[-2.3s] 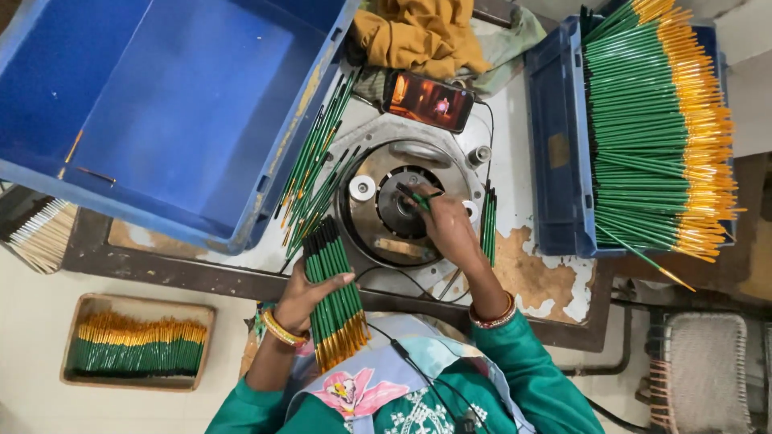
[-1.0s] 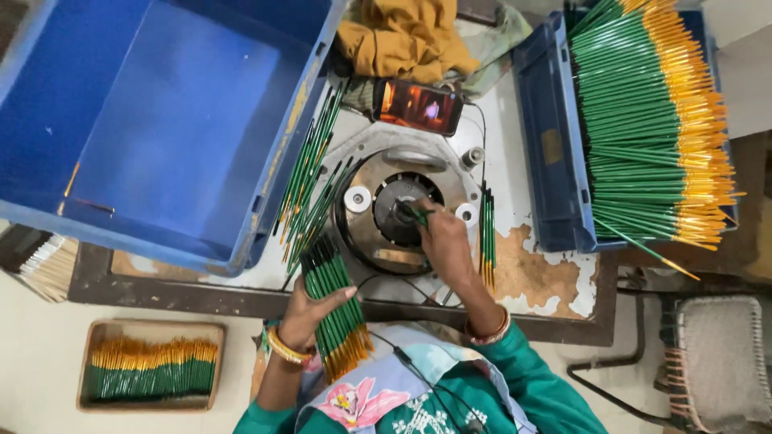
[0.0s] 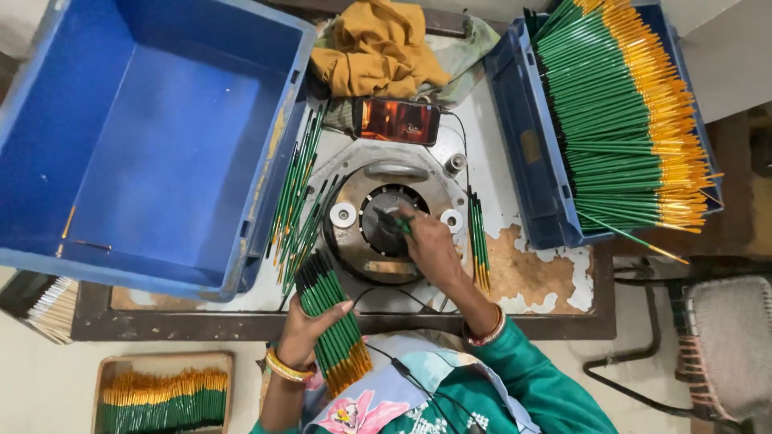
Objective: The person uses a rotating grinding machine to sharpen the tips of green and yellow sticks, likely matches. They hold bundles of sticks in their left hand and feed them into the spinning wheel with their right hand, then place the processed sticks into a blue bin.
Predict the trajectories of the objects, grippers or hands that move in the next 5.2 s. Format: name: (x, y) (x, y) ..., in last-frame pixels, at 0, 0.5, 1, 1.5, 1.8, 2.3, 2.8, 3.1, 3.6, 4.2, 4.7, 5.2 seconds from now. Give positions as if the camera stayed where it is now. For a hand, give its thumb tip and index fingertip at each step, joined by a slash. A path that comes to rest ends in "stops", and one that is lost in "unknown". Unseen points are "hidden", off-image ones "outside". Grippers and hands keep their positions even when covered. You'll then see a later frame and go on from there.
small bunch of green and yellow sticks: (405, 225) (399, 284) (405, 229) (406, 276) (429, 265) (404, 231) (423, 261) (423, 263) (409, 226) (377, 295) (401, 229) (420, 236)
left hand: (344, 308)/(339, 295) (359, 311)/(349, 288) (331, 310)/(325, 298) (361, 316)/(352, 292) (349, 302)/(338, 287) (339, 302)/(335, 292) (350, 308)/(343, 283) (346, 304)/(336, 280) (335, 294)/(334, 277) (364, 315)/(356, 279) (334, 308)/(336, 299) (357, 313)/(352, 298)
right hand: (405, 235)/(404, 219) (396, 288)/(391, 275) (406, 236)/(404, 217) (400, 277)/(395, 253) (412, 274)/(412, 259) (405, 237)/(398, 212) (405, 263)/(393, 238) (401, 276)/(400, 263) (408, 242)/(410, 217) (374, 295)/(378, 274) (405, 243)/(403, 218) (412, 253)/(411, 225)

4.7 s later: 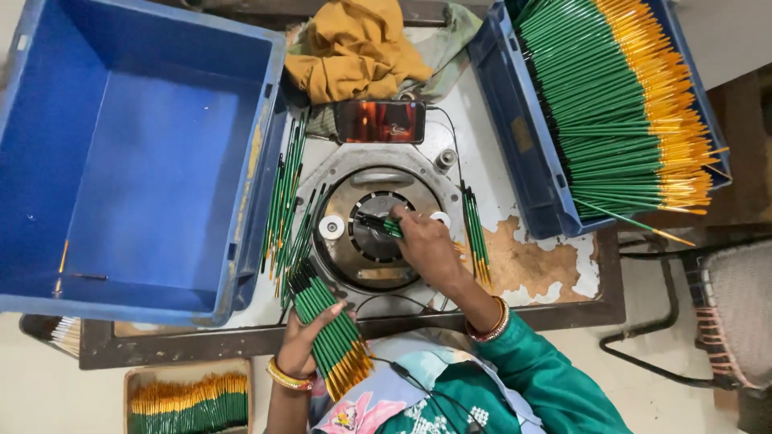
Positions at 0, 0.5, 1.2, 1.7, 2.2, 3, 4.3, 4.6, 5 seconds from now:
small bunch of green and yellow sticks: (393, 228) (411, 234) (396, 234) (415, 257) (395, 254) (391, 270) (389, 283) (402, 232) (414, 251)
left hand: (333, 313)/(334, 304) (356, 317)/(350, 302) (327, 307)/(328, 296) unknown
right hand: (398, 242)/(394, 217) (405, 252)/(401, 224) (400, 238)/(398, 216) (386, 282)/(380, 264) (389, 253)/(375, 232) (379, 262)/(380, 241) (379, 291)/(384, 274) (406, 240)/(403, 210) (390, 250)/(388, 230)

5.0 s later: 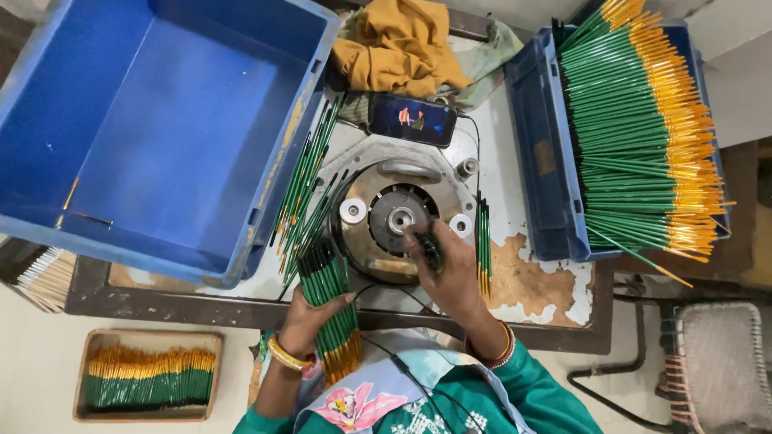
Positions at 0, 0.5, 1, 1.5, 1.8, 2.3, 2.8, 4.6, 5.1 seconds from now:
small bunch of green and yellow sticks: (429, 248) (423, 220) (417, 223) (419, 238) (397, 259) (447, 226) (418, 224) hidden hidden
left hand: (349, 298)/(345, 285) (344, 285)/(339, 274) (349, 296)/(344, 281) (364, 305)/(359, 283) (367, 305)/(360, 278) (335, 281)/(335, 274) (332, 287)/(329, 280) unknown
right hand: (405, 244)/(408, 224) (428, 234)/(428, 212) (415, 233)/(414, 208) (415, 239)/(416, 218) (389, 263)/(393, 247) (427, 226)/(439, 210) (416, 233)/(420, 203) (616, 73)/(618, 33) (603, 55)/(617, 22)

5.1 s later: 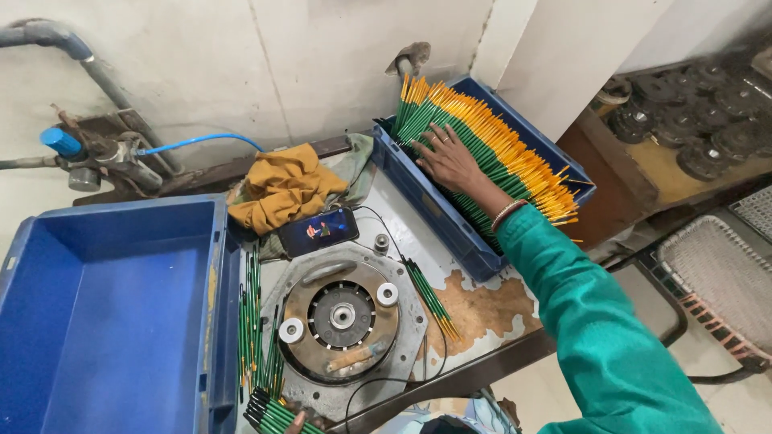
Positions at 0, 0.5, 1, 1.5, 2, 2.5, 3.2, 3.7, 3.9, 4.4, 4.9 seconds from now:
small bunch of green and yellow sticks: hidden hidden hidden (356, 350) (333, 352) (347, 421) (349, 355) (335, 366) (324, 401) (339, 357) (362, 407)
right hand: (418, 162)/(413, 140) (418, 158)/(424, 136) (345, 369)/(338, 351) (353, 342)/(354, 342) (324, 363)/(318, 358) (348, 410)/(354, 396) (348, 357)/(351, 351) (333, 371)/(324, 363) (340, 395)/(336, 383) (345, 365)/(336, 349) (326, 391)/(318, 380)

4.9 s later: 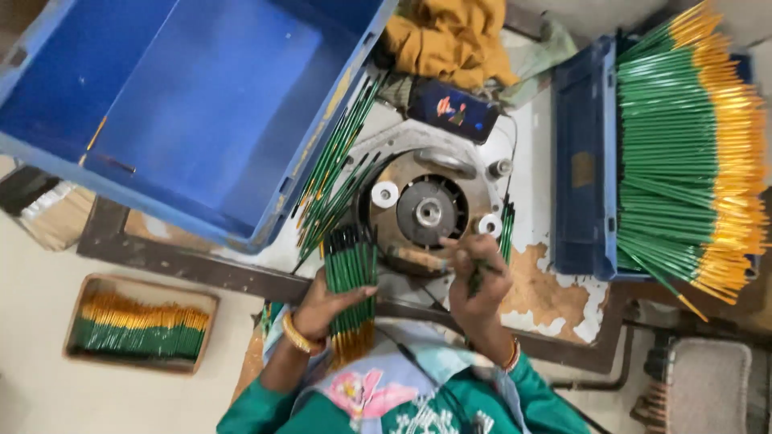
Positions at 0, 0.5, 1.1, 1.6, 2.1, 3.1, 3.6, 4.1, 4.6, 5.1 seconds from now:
large bundle of green and yellow sticks: (351, 289) (342, 291) (338, 297) (345, 288) (344, 292) (342, 293) (348, 306) (331, 284) (327, 301) (346, 297)
small bunch of green and yellow sticks: (475, 275) (507, 236) (463, 262) (478, 224) (440, 220) (440, 215) (461, 233) (526, 215) (441, 220) (475, 255)
left hand: (369, 288)/(367, 270) (354, 274)/(352, 258) (359, 283)/(357, 268) (365, 274)/(361, 263) (362, 279)/(361, 268) (360, 283)/(358, 273) (371, 306)/(367, 283) (354, 279)/(352, 266) (343, 276)/(342, 266) (368, 307)/(366, 291)
right hand: (446, 238)/(445, 225) (481, 217)/(480, 208) (447, 235)/(448, 225) (476, 220)/(477, 213) (441, 229)/(443, 208) (441, 225)/(446, 214) (450, 234)/(451, 220) (491, 224)/(491, 217) (437, 223)/(439, 200) (444, 252)/(443, 237)

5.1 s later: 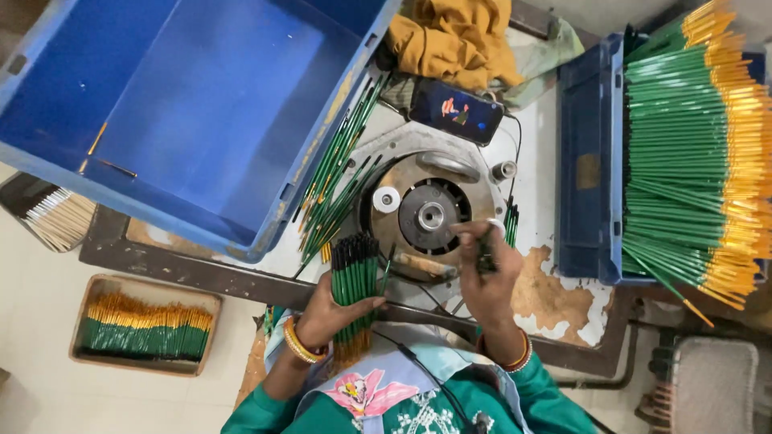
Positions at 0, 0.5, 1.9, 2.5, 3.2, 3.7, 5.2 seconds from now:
large bundle of green and yellow sticks: (355, 295) (349, 284) (339, 299) (351, 284) (346, 297) (342, 285) (346, 293)
small bunch of green and yellow sticks: (485, 254) (524, 246) (446, 224) (496, 241) (454, 227) (522, 227) (449, 215)
left hand: (377, 306)/(375, 289) (365, 289)/(365, 272) (354, 279)/(353, 272) (378, 294)/(378, 278) (364, 284)/(363, 275) (368, 287)/(366, 277) (361, 282)/(360, 270)
right hand: (453, 251)/(452, 236) (497, 237)/(498, 229) (444, 228)/(449, 201) (465, 246)/(470, 236) (446, 232)/(448, 212) (478, 231)/(481, 225) (452, 226)/(458, 199)

